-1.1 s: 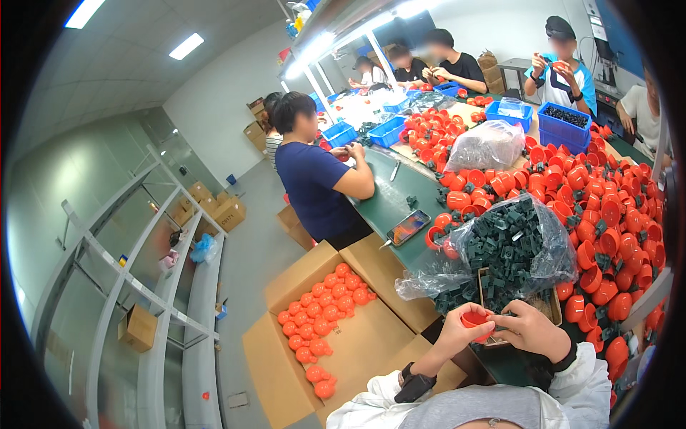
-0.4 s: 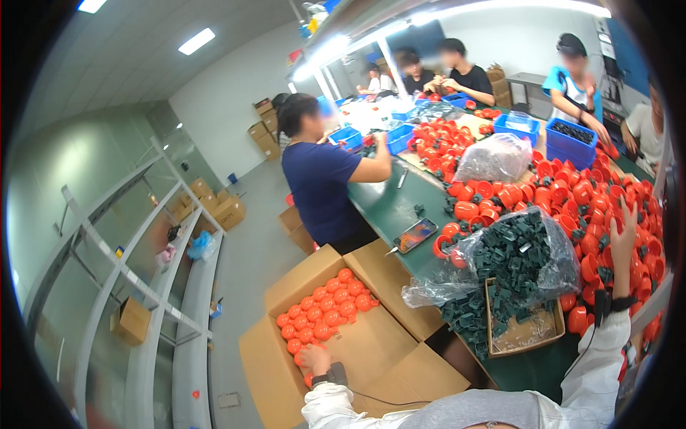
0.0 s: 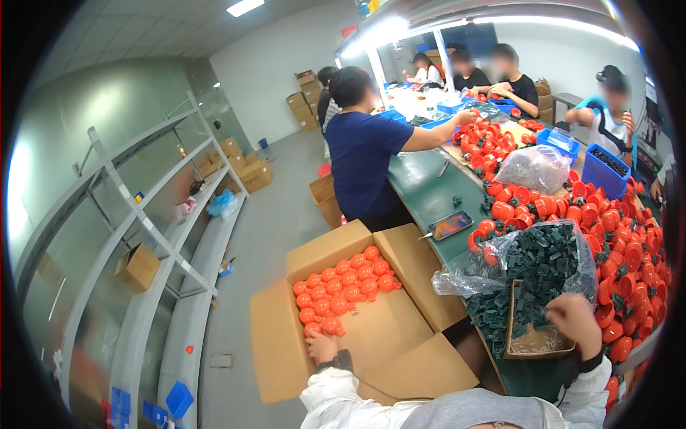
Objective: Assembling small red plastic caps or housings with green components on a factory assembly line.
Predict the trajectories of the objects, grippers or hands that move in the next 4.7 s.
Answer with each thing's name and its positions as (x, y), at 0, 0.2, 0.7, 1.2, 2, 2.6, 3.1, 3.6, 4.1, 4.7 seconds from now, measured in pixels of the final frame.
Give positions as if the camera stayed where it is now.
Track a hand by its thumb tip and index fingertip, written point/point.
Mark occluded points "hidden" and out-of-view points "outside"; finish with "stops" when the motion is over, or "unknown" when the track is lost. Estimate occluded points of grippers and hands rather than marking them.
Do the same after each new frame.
red plastic cup housing: hidden hidden (404, 320) (527, 325) (574, 342) (577, 346) (580, 349) (574, 338) (574, 339) (564, 334)
left hand: (333, 336)/(308, 331) (345, 352)/(330, 346) (377, 306)/(386, 306) (481, 320)/(490, 321) (527, 316)/(536, 322) (572, 344)/(572, 352) (542, 323)/(546, 325) (526, 322)/(530, 319) (528, 326)/(532, 315) (528, 320)/(530, 325)
right hand: (552, 314)/(552, 309) (542, 332)/(546, 326) (533, 331)/(539, 330) (529, 334)/(530, 329) (529, 327)/(534, 321) (539, 321)/(541, 320) (607, 315)/(599, 323) (539, 324)/(538, 327) (531, 324)/(530, 315) (538, 320)/(535, 314)

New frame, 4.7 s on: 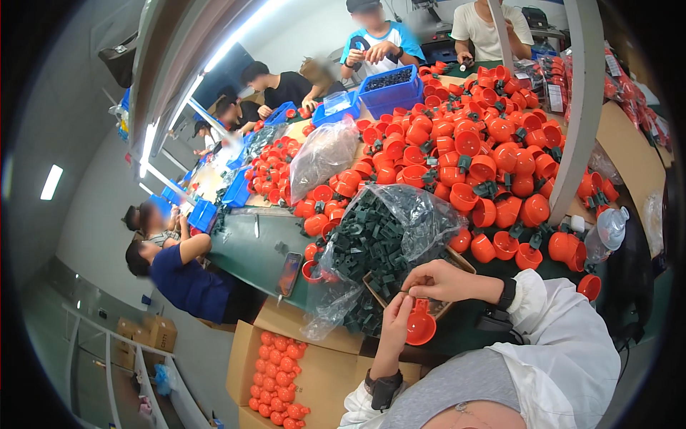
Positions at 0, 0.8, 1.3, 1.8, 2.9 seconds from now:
red plastic cup housing: (419, 326) (412, 324) (408, 328) (419, 326) (434, 321)
left hand: (408, 296)/(417, 296) (393, 297)/(413, 298) (394, 302)/(410, 303) (399, 299)/(419, 300) (420, 290)/(436, 293)

